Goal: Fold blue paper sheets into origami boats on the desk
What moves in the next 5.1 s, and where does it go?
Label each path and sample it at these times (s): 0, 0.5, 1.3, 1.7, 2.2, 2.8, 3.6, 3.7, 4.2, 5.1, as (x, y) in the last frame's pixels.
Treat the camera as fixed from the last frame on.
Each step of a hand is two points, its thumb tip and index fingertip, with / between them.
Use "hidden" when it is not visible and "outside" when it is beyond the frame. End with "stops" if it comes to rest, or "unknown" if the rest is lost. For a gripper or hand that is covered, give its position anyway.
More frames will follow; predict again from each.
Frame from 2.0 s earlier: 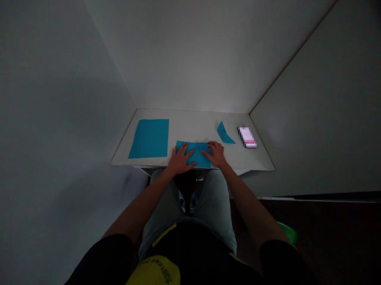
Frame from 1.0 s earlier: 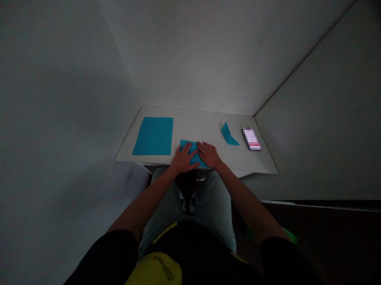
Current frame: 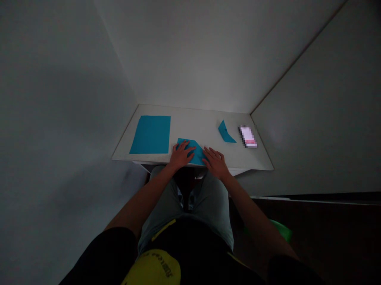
left hand: (193, 154)/(194, 147) (189, 150)/(183, 138) (185, 148)/(179, 139) (185, 148)/(182, 139) (194, 161)/(194, 148) (187, 165)/(189, 154) (187, 154)/(188, 147) (187, 154)/(187, 145) (195, 167)/(195, 155) (185, 148)/(182, 150)
right hand: (204, 160)/(201, 151) (199, 154)/(195, 146) (199, 154)/(195, 147) (199, 154)/(195, 147) (199, 154)/(195, 147) (196, 167)/(197, 149) (199, 154)/(197, 149) (199, 152)/(197, 147) (196, 164)/(195, 152) (216, 149)/(217, 152)

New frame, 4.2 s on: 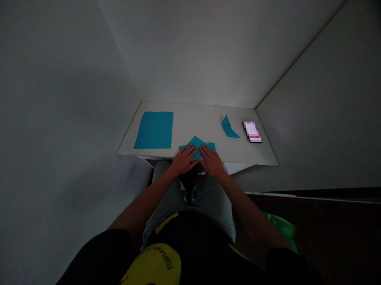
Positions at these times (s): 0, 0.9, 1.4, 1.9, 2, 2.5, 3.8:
blue paper folded into a boat: (197, 146) (201, 148) (200, 151) (198, 154) (198, 155) (199, 156) (193, 159)
left hand: (197, 161)/(198, 150) (187, 143)/(185, 145) (186, 147)/(184, 142) (183, 160)/(187, 152) (181, 161)/(186, 153) (185, 155)/(185, 151) (184, 162)/(188, 155)
right hand: (199, 159)/(198, 148) (219, 144)/(220, 147) (215, 147)/(214, 143) (213, 159)/(208, 152) (213, 163)/(209, 153) (212, 156)/(210, 152) (192, 167)/(190, 153)

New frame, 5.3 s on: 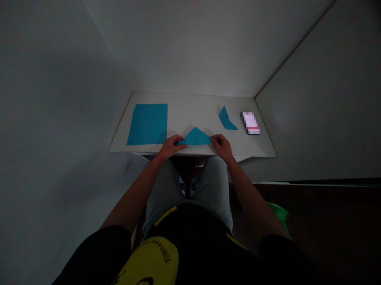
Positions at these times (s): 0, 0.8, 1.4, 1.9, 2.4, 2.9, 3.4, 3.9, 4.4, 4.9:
blue paper folded into a boat: (196, 137) (195, 137) (195, 137) (195, 137) (194, 137) (196, 138) (194, 134) (196, 133) (197, 133) (191, 129)
left hand: (187, 145)/(183, 141) (184, 142)/(183, 137) (184, 143)/(183, 138) (183, 142)/(183, 137) (183, 142)/(183, 137) (184, 141)/(182, 141) (184, 143)/(183, 140) (194, 145)/(189, 131) (187, 138)/(188, 133) (185, 138)/(184, 126)
right hand: (211, 138)/(212, 139) (208, 143)/(209, 139) (210, 140)/(210, 139) (210, 140)/(211, 140) (210, 140)/(210, 140) (208, 142)/(210, 138) (203, 141)/(206, 135) (200, 143)/(201, 137) (199, 145)/(192, 137) (194, 141)/(193, 134)

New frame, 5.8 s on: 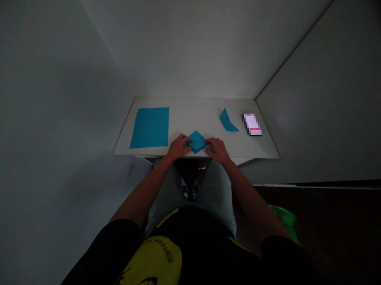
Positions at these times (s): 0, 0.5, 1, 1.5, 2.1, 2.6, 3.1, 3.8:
blue paper folded into a boat: (196, 142) (198, 144) (196, 145) (198, 153) (199, 146) (196, 137) (196, 141) (196, 141)
left hand: (189, 147)/(192, 141) (189, 142)/(190, 137) (191, 147)/(198, 141) (189, 157)/(194, 152) (188, 141)/(191, 142) (192, 142)/(191, 140) (198, 149)/(196, 143) (198, 148)/(193, 138)
right hand: (205, 148)/(204, 142) (205, 141)/(204, 138) (199, 149)/(194, 142) (203, 161)/(202, 151) (209, 141)/(206, 142) (202, 142)/(204, 142) (196, 142)/(196, 139) (196, 144)/(196, 139)

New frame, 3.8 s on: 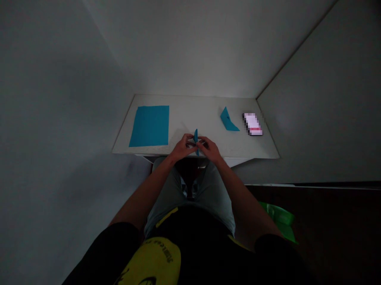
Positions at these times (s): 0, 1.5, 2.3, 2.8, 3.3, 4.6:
left hand: (198, 147)/(193, 137) (195, 144)/(192, 139) (191, 136)/(190, 138) (186, 133)/(183, 135) (194, 142)/(191, 141) (184, 132)/(185, 136)
right hand: (196, 143)/(196, 138) (202, 141)/(200, 141) (205, 137)/(206, 140) (211, 134)/(213, 137) (201, 141)/(206, 146) (211, 143)/(209, 137)

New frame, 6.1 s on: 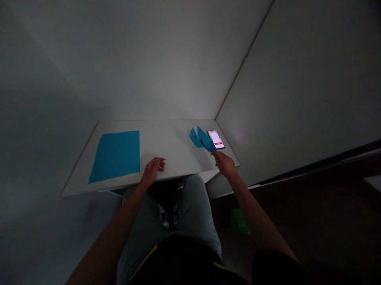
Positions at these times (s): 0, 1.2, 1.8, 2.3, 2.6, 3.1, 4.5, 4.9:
blue paper sheet: (117, 155) (117, 155) (133, 157) (159, 161) (159, 165) (160, 161) (168, 166) (169, 166)
left hand: (160, 158)/(164, 161) (165, 161)/(165, 161) (145, 181)/(142, 167) (132, 158)/(134, 159) (139, 162)/(138, 161) (131, 149)/(148, 153) (164, 168)/(158, 155) (164, 167)/(152, 156)
right hand: (214, 156)/(210, 152) (203, 157)/(202, 154) (191, 159)/(191, 160) (194, 156)/(193, 156) (192, 157)/(191, 157) (182, 170)/(181, 164) (171, 164)/(173, 152) (178, 162)/(184, 148)

